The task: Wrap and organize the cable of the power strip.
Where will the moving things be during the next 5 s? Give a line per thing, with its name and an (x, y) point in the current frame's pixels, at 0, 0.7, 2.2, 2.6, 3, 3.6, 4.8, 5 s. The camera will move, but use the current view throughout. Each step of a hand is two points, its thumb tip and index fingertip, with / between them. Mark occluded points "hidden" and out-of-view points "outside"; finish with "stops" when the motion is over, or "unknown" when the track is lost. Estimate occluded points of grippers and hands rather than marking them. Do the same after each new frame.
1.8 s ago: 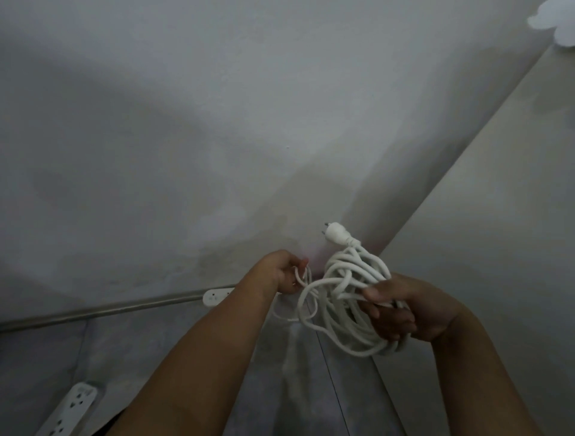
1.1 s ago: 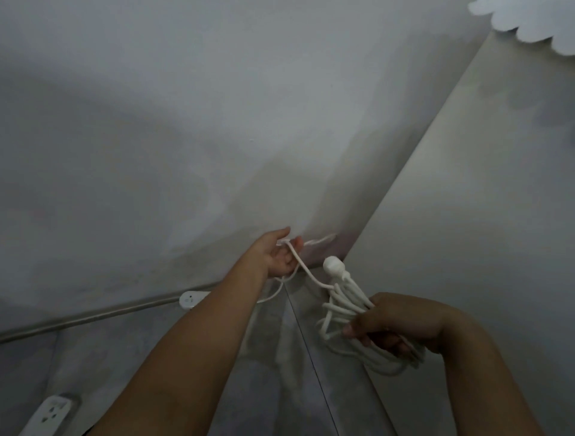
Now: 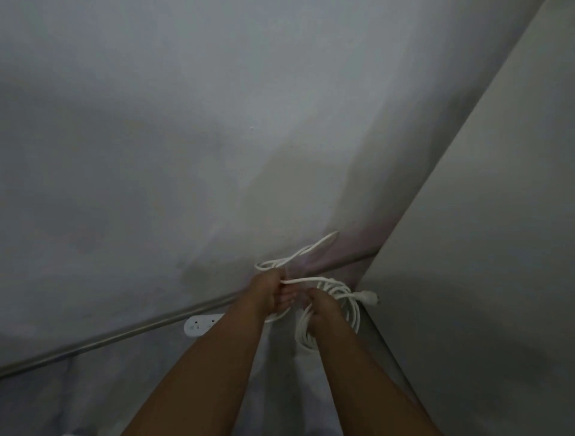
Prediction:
coiled white power cable: (329, 313) (312, 271) (335, 245) (337, 248) (327, 259) (328, 292) (302, 358) (301, 351)
rounded white power strip with blue label: (208, 325) (208, 325) (208, 325) (208, 325) (208, 325) (208, 325) (208, 325) (246, 342)
left hand: (290, 277)/(294, 283) (273, 270)/(276, 271) (282, 294)/(282, 286) (290, 286)/(298, 268) (268, 260)/(297, 290) (302, 270)/(302, 280) (302, 275)/(300, 285) (292, 301)/(304, 308)
right hand: (301, 291)/(298, 291) (327, 251)/(329, 261) (360, 235)/(357, 247) (365, 243)/(363, 254) (346, 245)/(352, 253) (332, 270)/(332, 280) (295, 325)/(294, 323) (310, 319)/(301, 314)

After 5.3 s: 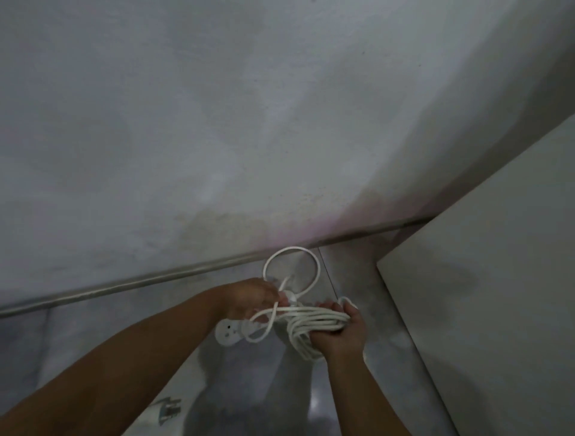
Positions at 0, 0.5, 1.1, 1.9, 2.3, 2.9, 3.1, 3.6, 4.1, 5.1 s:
coiled white power cable: (313, 325) (342, 311) (341, 337) (323, 336) (329, 331) (320, 288) (324, 288) (327, 296) (315, 286) (319, 293)
rounded white power strip with blue label: (244, 325) (261, 288) (264, 270) (274, 266) (274, 260) (279, 262) (282, 262) (282, 287) (274, 285) (263, 270)
left hand: (284, 301)/(289, 306) (254, 295)/(262, 300) (265, 273)/(261, 280) (305, 284)/(286, 291) (294, 292)/(278, 294) (287, 289)/(279, 273) (278, 261)/(281, 250) (282, 275)/(278, 274) (254, 307)/(251, 287) (333, 416)/(341, 408)
right hand: (339, 299)/(344, 311) (374, 304)/(371, 319) (337, 341)/(348, 353) (280, 333)/(281, 330) (298, 312)/(297, 313) (326, 252)/(321, 260) (335, 248)/(332, 261) (343, 273)/(334, 278) (336, 261)/(329, 268) (336, 275)/(331, 277)

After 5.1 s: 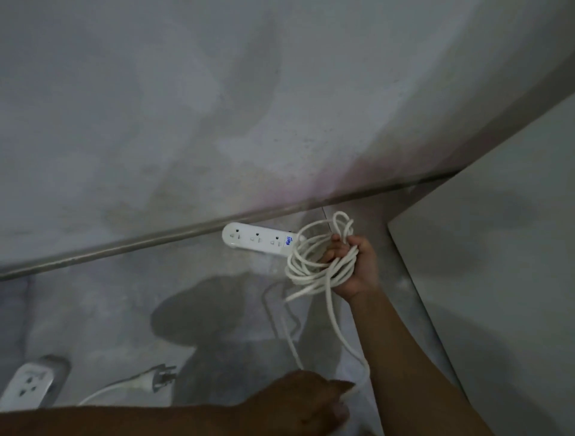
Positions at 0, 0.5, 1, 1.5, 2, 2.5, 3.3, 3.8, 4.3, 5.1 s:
coiled white power cable: (322, 257) (316, 257) (320, 264) (305, 258) (301, 251) (293, 258) (299, 253) (300, 254) (299, 238) (302, 265)
left hand: (336, 390)/(345, 379) (281, 268)/(303, 280) (314, 252)/(321, 271) (295, 257)/(307, 261) (282, 253)/(281, 257) (276, 260)/(272, 265) (290, 223)/(314, 251) (286, 239)/(293, 251) (281, 220)/(281, 237) (292, 244)/(301, 255)
right hand: (342, 237)/(336, 239) (341, 236)/(332, 239) (340, 249)/(335, 254) (335, 235)/(302, 245) (319, 291)/(312, 286) (325, 227)/(323, 242) (296, 254)/(342, 235) (331, 240)/(326, 247) (336, 245)/(342, 246) (318, 254)/(297, 254)

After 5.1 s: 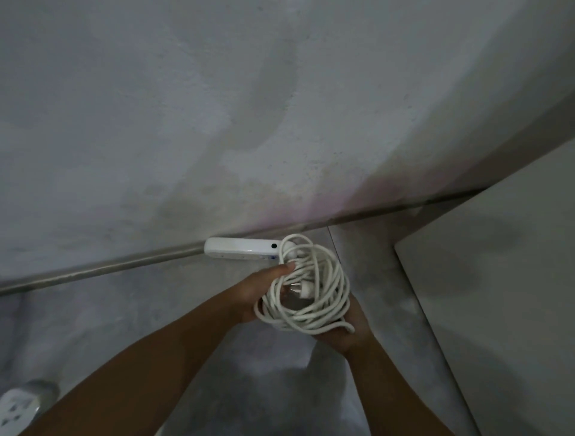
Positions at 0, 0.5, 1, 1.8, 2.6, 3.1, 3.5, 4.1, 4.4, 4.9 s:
coiled white power cable: (307, 288) (305, 283) (303, 283) (301, 291) (321, 287) (325, 289) (322, 287) (309, 300) (307, 292) (314, 303)
left hand: (297, 266)/(306, 277) (274, 277)/(278, 270) (306, 283)/(306, 274) (302, 280)/(286, 265) (289, 320)/(289, 308) (296, 305)/(278, 311) (277, 313)/(268, 302) (319, 319)/(324, 314) (305, 303)/(324, 311) (307, 308)/(325, 309)
right hand: (324, 277)/(302, 275) (317, 287)/(320, 293) (341, 242)/(341, 259) (320, 274)/(324, 271) (346, 280)/(349, 290) (337, 275)/(338, 277) (335, 278)/(337, 283) (316, 299)/(308, 304) (330, 288)/(369, 275) (313, 309)/(310, 299)

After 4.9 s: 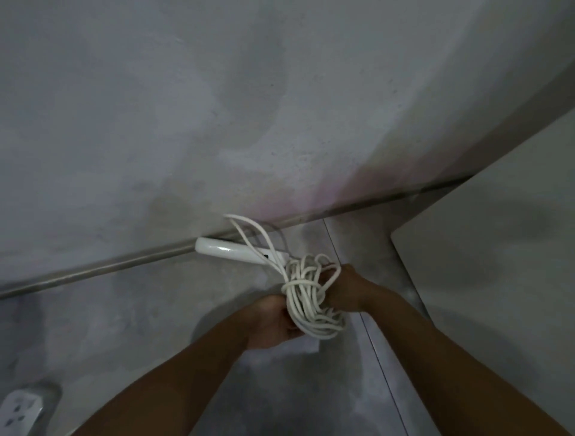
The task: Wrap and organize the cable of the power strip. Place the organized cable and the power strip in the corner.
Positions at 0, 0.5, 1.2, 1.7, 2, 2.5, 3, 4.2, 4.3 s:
coiled white power cable: (311, 295) (311, 287) (320, 290) (313, 300) (322, 299) (315, 277) (320, 276) (333, 261) (333, 261)
rounded white power strip with blue label: (241, 252) (241, 252) (241, 252) (241, 252) (257, 247) (253, 244) (256, 246) (246, 237) (246, 236)
left hand: (304, 299)/(322, 301) (322, 309)/(292, 278) (325, 314)/(321, 298) (298, 343)/(277, 309) (278, 248)/(274, 225) (317, 307)/(325, 302) (242, 263)/(242, 244) (234, 239)/(200, 241) (231, 233)/(202, 237)
right hand: (310, 301)/(307, 291) (302, 300)/(297, 280) (322, 280)/(331, 290) (325, 307)/(323, 286) (330, 300)/(330, 281) (326, 278)/(328, 257) (335, 268)/(329, 253) (340, 258)/(334, 239) (339, 255)/(334, 240)

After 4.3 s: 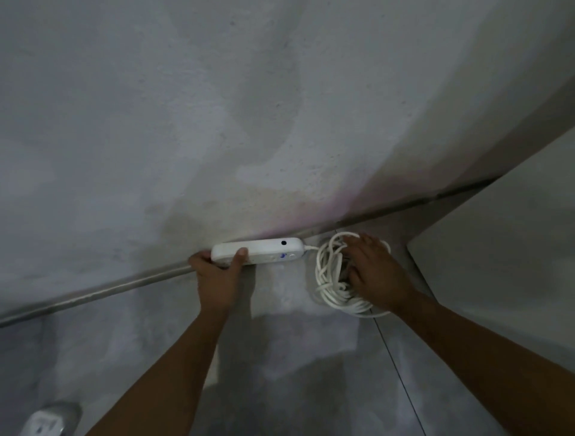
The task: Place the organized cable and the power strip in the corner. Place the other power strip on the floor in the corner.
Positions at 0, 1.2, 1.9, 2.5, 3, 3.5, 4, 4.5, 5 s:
coiled white power cable: (347, 274) (339, 269) (344, 259) stops
rectangular white power strip with grey switch: (42, 424) (42, 424) (42, 424) (42, 424) (42, 424) outside (91, 335) (101, 300) (117, 294)
left hand: (242, 249)/(214, 254) (256, 272)/(242, 253) (274, 292)/(267, 258) (198, 358)/(173, 308) outside outside outside (14, 353)/(18, 303) (32, 343)/(41, 311)
right hand: (353, 269)/(347, 253) (316, 273)/(330, 237) (378, 257)/(375, 237) (257, 360)/(266, 295) outside outside/(11, 433) (94, 378)/(94, 331) (106, 326)/(102, 287) (124, 312)/(126, 291)

